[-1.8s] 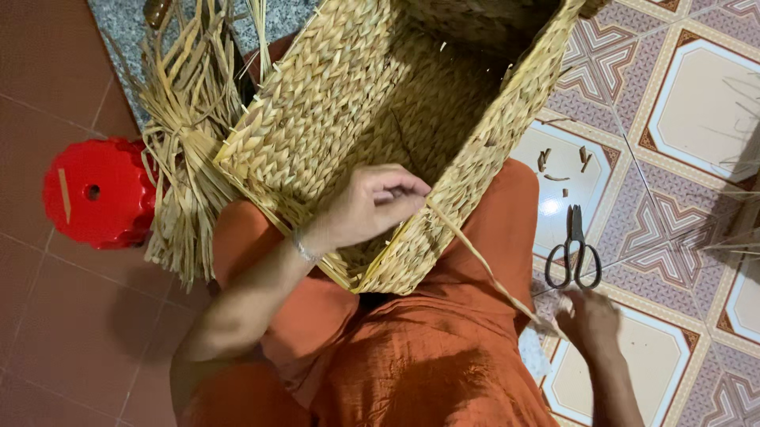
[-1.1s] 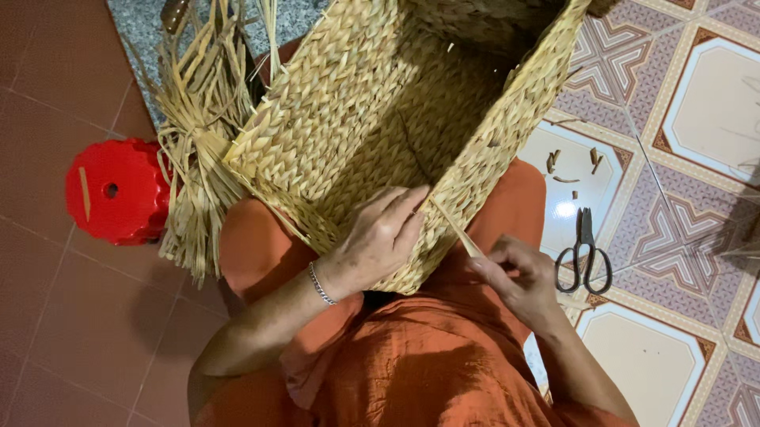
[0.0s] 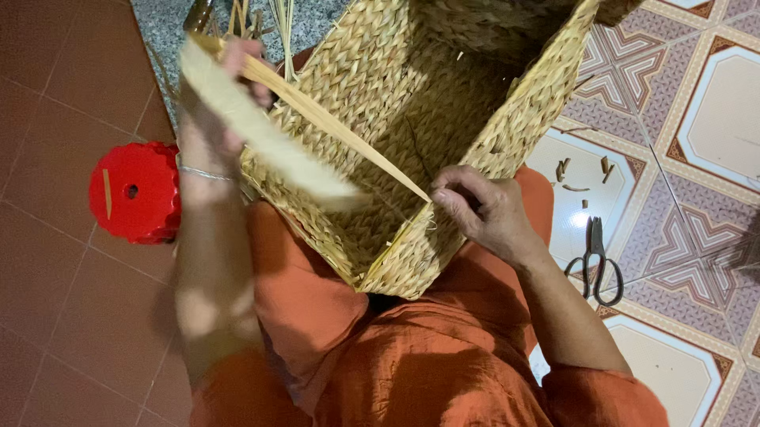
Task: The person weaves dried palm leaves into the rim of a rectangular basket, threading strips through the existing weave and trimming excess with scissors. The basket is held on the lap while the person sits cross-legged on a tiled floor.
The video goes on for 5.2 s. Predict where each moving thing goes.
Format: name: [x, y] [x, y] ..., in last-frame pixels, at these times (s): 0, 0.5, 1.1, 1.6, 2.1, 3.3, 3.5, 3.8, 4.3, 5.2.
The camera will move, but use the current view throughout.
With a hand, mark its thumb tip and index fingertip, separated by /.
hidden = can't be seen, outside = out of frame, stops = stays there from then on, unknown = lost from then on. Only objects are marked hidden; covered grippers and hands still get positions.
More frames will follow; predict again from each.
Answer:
long flat dried leaf strip: [243, 65] [265, 108] [259, 135] [284, 76] [318, 51] [325, 54] [354, 49] [438, 45] [360, 53] [517, 262]
left hand: [237, 45]/[250, 54] [145, 36]/[90, 24] [78, 64]/[88, 71] [392, 183]/[401, 187] [413, 203]/[417, 189] [417, 211]/[419, 198] [421, 209]/[420, 198] [435, 214]/[426, 201] [423, 200]/[427, 193] [427, 211]/[434, 197]
right hand: [436, 197]/[439, 188] [440, 205]/[440, 196] [448, 220]/[457, 212] [447, 222]/[461, 217] [450, 237]/[448, 237] [448, 230]/[449, 225] [441, 220]/[449, 216] [440, 219]/[449, 214] [442, 223]/[446, 222] [595, 290]/[604, 284]

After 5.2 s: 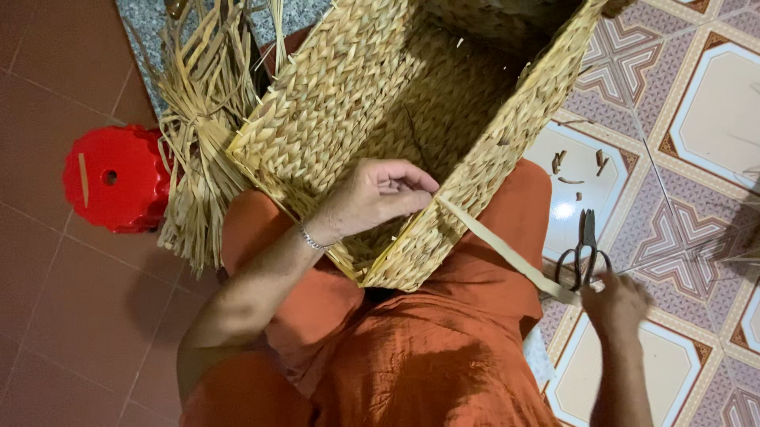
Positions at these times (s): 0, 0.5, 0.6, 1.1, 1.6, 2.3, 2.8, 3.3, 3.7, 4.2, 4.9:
long flat dried leaf strip: [508, 253] [457, 240] [455, 248] [446, 317] [233, 129] [238, 140] [217, 145] [282, 121] [313, 77] [305, 67] [490, 257]
left hand: [424, 202]/[431, 188] [425, 221]/[425, 198] [425, 221]/[424, 198] [437, 226]/[445, 203] [257, 116]/[274, 115] [138, 96]/[110, 72] [131, 96]/[105, 93] [387, 211]/[398, 187] [412, 199]/[414, 189] [418, 194]/[422, 162] [425, 210]/[427, 203]
right hand: [584, 280]/[593, 274] [454, 246]/[458, 250] [449, 254]/[460, 261] [458, 315]/[448, 311] [431, 203]/[434, 186] [428, 226]/[427, 207] [434, 222]/[429, 205] [432, 222]/[429, 208] [433, 226]/[430, 207] [430, 222]/[439, 208] [565, 321]/[573, 324]

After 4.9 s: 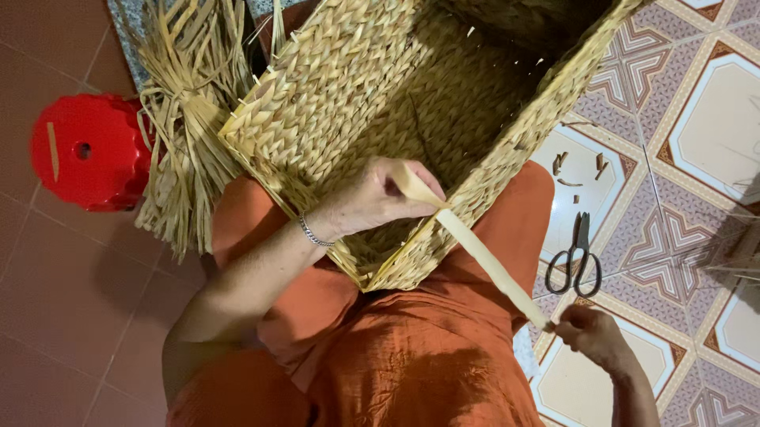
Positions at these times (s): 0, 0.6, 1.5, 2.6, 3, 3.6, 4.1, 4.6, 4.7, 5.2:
long flat dried leaf strip: [484, 257] [474, 242] [406, 214] [226, 113] [231, 130] [263, 80] [387, 45] [362, 45] [341, 96] [480, 267]
left hand: [433, 213]/[436, 205] [438, 234]/[437, 201] [409, 198]/[419, 190] [116, 69]/[87, 36] [36, 44]/[48, 48] [418, 208]/[413, 190] [427, 212]/[423, 193] [423, 198]/[425, 189] [420, 187]/[420, 192] [424, 210]/[430, 201]
right hand: [555, 325]/[562, 329] [495, 246]/[485, 236] [477, 223]/[465, 201] [443, 221]/[432, 210] [445, 223]/[435, 211] [451, 227]/[436, 208] [438, 229]/[439, 209] [445, 236]/[450, 244] [477, 249]/[481, 253] [541, 334]/[549, 336]

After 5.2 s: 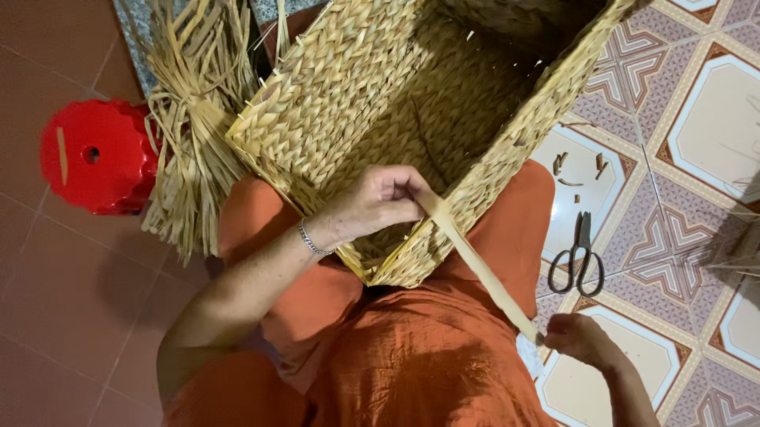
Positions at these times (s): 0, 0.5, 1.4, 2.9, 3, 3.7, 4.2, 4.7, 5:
long flat dried leaf strip: [481, 270] [469, 253] [407, 272] [250, 156] [242, 149] [238, 152] [342, 89] [303, 129] [360, 120]
left hand: [424, 212]/[430, 203] [428, 226]/[423, 209] [433, 221]/[433, 199] [92, 81]/[74, 70] [106, 73]/[112, 69] [391, 212]/[403, 195] [410, 226]/[411, 214] [405, 223]/[419, 196] [414, 218]/[419, 211]
right hand: [542, 338]/[551, 340] [490, 259]/[480, 243] [452, 295]/[447, 294] [431, 233]/[423, 219] [431, 235]/[424, 221] [432, 233]/[427, 219] [428, 236]/[427, 220] [422, 234]/[432, 229] [439, 254]/[448, 259]

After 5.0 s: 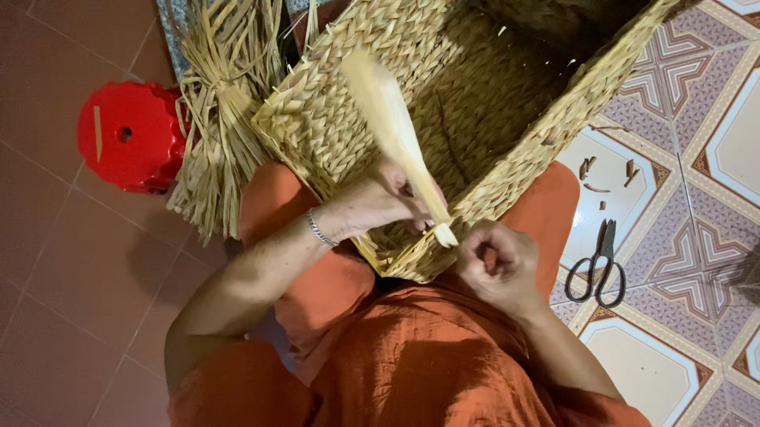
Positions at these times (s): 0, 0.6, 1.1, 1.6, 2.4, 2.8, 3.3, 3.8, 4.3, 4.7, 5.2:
long flat dried leaf strip: [386, 113] [486, 276] [495, 274] [467, 252] [451, 289] [353, 199] [294, 106] [296, 119] [343, 95] [360, 100] [406, 93]
left hand: [434, 214]/[439, 207] [440, 219]/[447, 204] [449, 235]/[449, 199] [422, 240]/[441, 202] [444, 226]/[442, 210] [366, 157]/[385, 157] [189, 18]/[176, 13] [184, 48]/[164, 5] [368, 148]/[380, 132] [430, 204]/[430, 191] [433, 213]/[434, 190]
right hand: [457, 251]/[466, 257] [552, 338]/[564, 339] [557, 288]/[560, 276] [470, 268]/[487, 281] [475, 242]/[465, 232] [446, 215]/[447, 205] [444, 236]/[444, 220] [448, 226]/[439, 212] [445, 235]/[441, 215] [459, 235]/[444, 214] [450, 231]/[446, 218]

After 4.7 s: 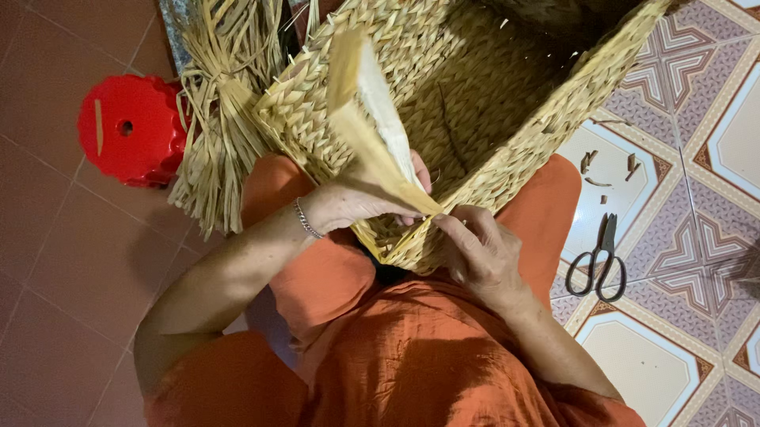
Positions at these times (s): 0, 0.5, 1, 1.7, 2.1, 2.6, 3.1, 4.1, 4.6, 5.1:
rectangular woven basket: [446, 108] [447, 107] [450, 108] [441, 109] [445, 108] [449, 103] [446, 103] [475, 56] [482, 57] [480, 68]
long flat dried leaf strip: [356, 95] [403, 88] [411, 90] [480, 269] [490, 283] [451, 237] [457, 297] [517, 276] [527, 245] [531, 244]
left hand: [427, 202]/[427, 188] [430, 210]/[432, 187] [429, 207]/[429, 197] [424, 240]/[438, 204] [426, 230]/[425, 216] [430, 241]/[432, 223] [429, 235]/[430, 201] [497, 187]/[512, 144] [487, 184]/[488, 154] [491, 203]/[503, 163]
right hand: [456, 232]/[441, 211] [447, 229]/[443, 215] [443, 225]/[447, 223] [553, 345]/[555, 347] [548, 285]/[548, 266] [443, 251]/[461, 261] [504, 228]/[488, 221] [603, 85]/[579, 83] [539, 180]/[518, 185] [538, 232]/[529, 243]

